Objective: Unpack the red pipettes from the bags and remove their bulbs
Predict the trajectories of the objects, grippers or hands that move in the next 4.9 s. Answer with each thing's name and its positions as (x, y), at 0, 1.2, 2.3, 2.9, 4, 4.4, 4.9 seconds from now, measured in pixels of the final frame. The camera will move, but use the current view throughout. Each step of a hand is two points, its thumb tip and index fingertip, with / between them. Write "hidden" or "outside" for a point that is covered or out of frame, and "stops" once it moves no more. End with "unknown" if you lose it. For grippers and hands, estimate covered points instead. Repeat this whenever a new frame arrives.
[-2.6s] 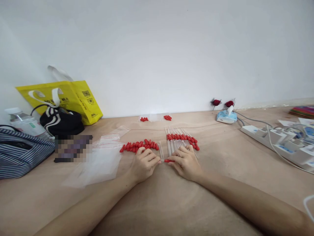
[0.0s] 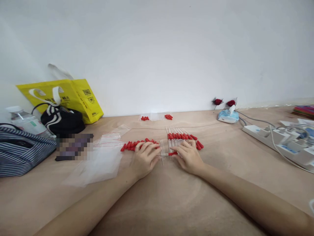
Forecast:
red rubber pipette bulb: (173, 153) (194, 137) (199, 135) (201, 135) hidden hidden hidden
clear glass pipette tube: (162, 155) (161, 145) hidden hidden hidden hidden hidden
red rubber pipette bulb: hidden hidden hidden (169, 157) (193, 138) (202, 137) (203, 138)
clear glass pipette tube: hidden hidden hidden (161, 158) (160, 144) (161, 153) (161, 153)
left hand: (159, 156)/(161, 150) (159, 148)/(161, 150) (157, 156)/(159, 157) (162, 159)/(165, 156) (158, 147)/(160, 149) (163, 143)/(163, 142) (164, 142)/(164, 140)
right hand: (174, 154)/(172, 150) (191, 138)/(190, 138) (192, 135)/(196, 137) (173, 157)/(175, 160) (189, 139)/(188, 140) (200, 133)/(200, 138) (204, 135)/(202, 135)

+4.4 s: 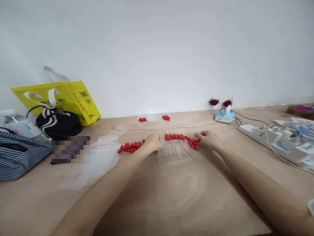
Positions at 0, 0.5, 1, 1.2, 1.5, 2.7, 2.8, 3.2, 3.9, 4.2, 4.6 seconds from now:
red rubber pipette bulb: hidden hidden (188, 139) (188, 139) (188, 139) (166, 157) (165, 158) (165, 158) (196, 135) (197, 137) hidden
clear glass pipette tube: hidden hidden hidden hidden (182, 133) (160, 157) (160, 158) (160, 159) (151, 154) (157, 153) (158, 152)
left hand: (161, 144)/(161, 143) (161, 143)/(161, 141) (148, 153)/(150, 154) (148, 153)/(150, 154) (148, 153)/(149, 155) (160, 159)/(163, 157) (161, 159)/(164, 157) (159, 158)/(161, 160) (155, 146)/(155, 147) (158, 148)/(158, 146) (159, 144)/(157, 141)
right hand: (197, 134)/(197, 138) (201, 136)/(200, 136) (197, 139)/(201, 142) (197, 137)/(202, 144) (187, 138)/(192, 142) (166, 158)/(164, 156) (166, 158)/(164, 157) (168, 158)/(169, 159) (194, 134)/(197, 137) (194, 134)/(197, 141) (181, 135)/(186, 139)

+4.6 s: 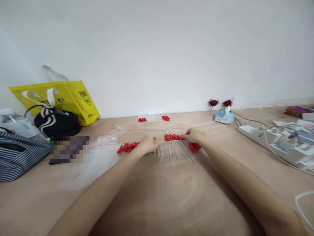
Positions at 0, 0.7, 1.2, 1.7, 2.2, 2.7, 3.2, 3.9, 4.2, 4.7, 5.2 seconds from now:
red rubber pipette bulb: (183, 138) (184, 136) (166, 159) (165, 159) (175, 157) (191, 137) hidden hidden hidden hidden hidden
clear glass pipette tube: hidden (175, 129) (160, 159) (160, 160) (156, 155) (162, 148) hidden hidden hidden hidden hidden
red rubber pipette bulb: hidden hidden hidden hidden hidden hidden (182, 137) (171, 158) (169, 160) stops
left hand: (159, 145)/(157, 141) (150, 153)/(153, 148) (161, 159)/(162, 158) (159, 160)/(160, 161) (152, 157)/(153, 159) (163, 144)/(164, 142) unknown
right hand: (181, 136)/(186, 139) (181, 136)/(183, 141) (169, 159)/(171, 159) (168, 160)/(169, 160) (174, 157)/(174, 158) (188, 135)/(190, 136) (180, 136)/(184, 136) (172, 158)/(172, 159) (170, 160)/(168, 158) (171, 160)/(170, 161) (172, 162)/(171, 163)

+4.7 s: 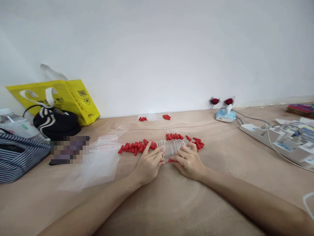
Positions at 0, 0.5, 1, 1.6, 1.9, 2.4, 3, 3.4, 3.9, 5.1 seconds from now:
red rubber pipette bulb: (171, 161) (172, 161) (187, 135) (188, 137) hidden hidden hidden hidden hidden hidden
clear glass pipette tube: (164, 161) (165, 162) (162, 148) (166, 150) (168, 150) hidden hidden hidden hidden hidden
red rubber pipette bulb: hidden hidden hidden hidden (181, 137) (182, 135) (171, 159) (169, 159) (176, 157) hidden
clear glass pipette tube: hidden hidden hidden hidden hidden (175, 128) (163, 159) (163, 160) (160, 156) (164, 150)
left hand: (164, 161)/(168, 156) (163, 161)/(168, 156) (159, 148)/(160, 151) (167, 147)/(169, 143) (167, 146)/(169, 141) (154, 149)/(156, 146) (162, 160)/(164, 160) (161, 159)/(162, 161) (158, 156)/(159, 158) (166, 145)/(166, 140)
right hand: (173, 160)/(173, 160) (174, 162)/(173, 162) (185, 137)/(184, 137) (184, 132)/(187, 135) (179, 136)/(183, 137) (179, 133)/(180, 137) (172, 158)/(171, 157) (172, 159)/(172, 159) (176, 158)/(174, 157) (180, 133)/(183, 136)

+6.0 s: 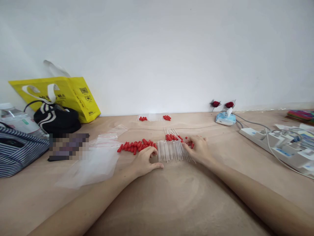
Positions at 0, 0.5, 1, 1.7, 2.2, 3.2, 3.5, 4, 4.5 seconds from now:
red rubber pipette bulb: (184, 142) (177, 160) (169, 165) (180, 160) (197, 136) (193, 144) (189, 142) hidden hidden
clear glass pipette tube: (176, 136) (166, 162) (162, 165) (152, 159) (159, 142) (161, 150) hidden hidden hidden
left hand: (163, 167)/(157, 157) (160, 163)/(155, 155) (162, 165)/(162, 166) (151, 160)/(151, 164) (160, 143)/(162, 146) (161, 147)/(162, 145) (152, 154)/(154, 153) (152, 155)/(154, 156) (153, 154)/(156, 147)
right hand: (184, 143)/(186, 145) (178, 161)/(181, 162) (168, 166)/(167, 163) (178, 162)/(176, 162) (196, 135)/(198, 138) (186, 146)/(191, 149) (185, 144)/(188, 148) (179, 135)/(183, 138) (178, 134)/(180, 139)

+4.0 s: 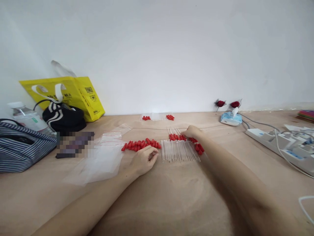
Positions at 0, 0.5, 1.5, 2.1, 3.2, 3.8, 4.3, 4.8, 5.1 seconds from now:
red rubber pipette bulb: (183, 137) (184, 135) (175, 163) (190, 139) (197, 136) hidden hidden hidden hidden
clear glass pipette tube: (178, 131) (177, 130) (167, 162) (162, 149) (166, 146) hidden hidden hidden hidden
red rubber pipette bulb: hidden hidden hidden hidden (183, 137) (185, 131) (176, 159) (174, 161) (185, 156)
clear glass pipette tube: hidden hidden hidden hidden (179, 130) (178, 125) (167, 159) (168, 161) (159, 154)
left hand: (156, 154)/(158, 155) (157, 153)/(159, 147) (166, 162)/(168, 163) (159, 151)/(162, 152) (164, 146)/(166, 145) (159, 153)/(161, 152) (168, 161)/(171, 155) (168, 161)/(170, 161) (158, 156)/(161, 157)
right hand: (182, 134)/(186, 137) (182, 134)/(184, 138) (176, 164)/(175, 162) (190, 141)/(189, 140) (195, 135)/(195, 138) (183, 134)/(186, 135) (177, 161)/(174, 156) (175, 162)/(174, 160) (184, 158)/(181, 158)

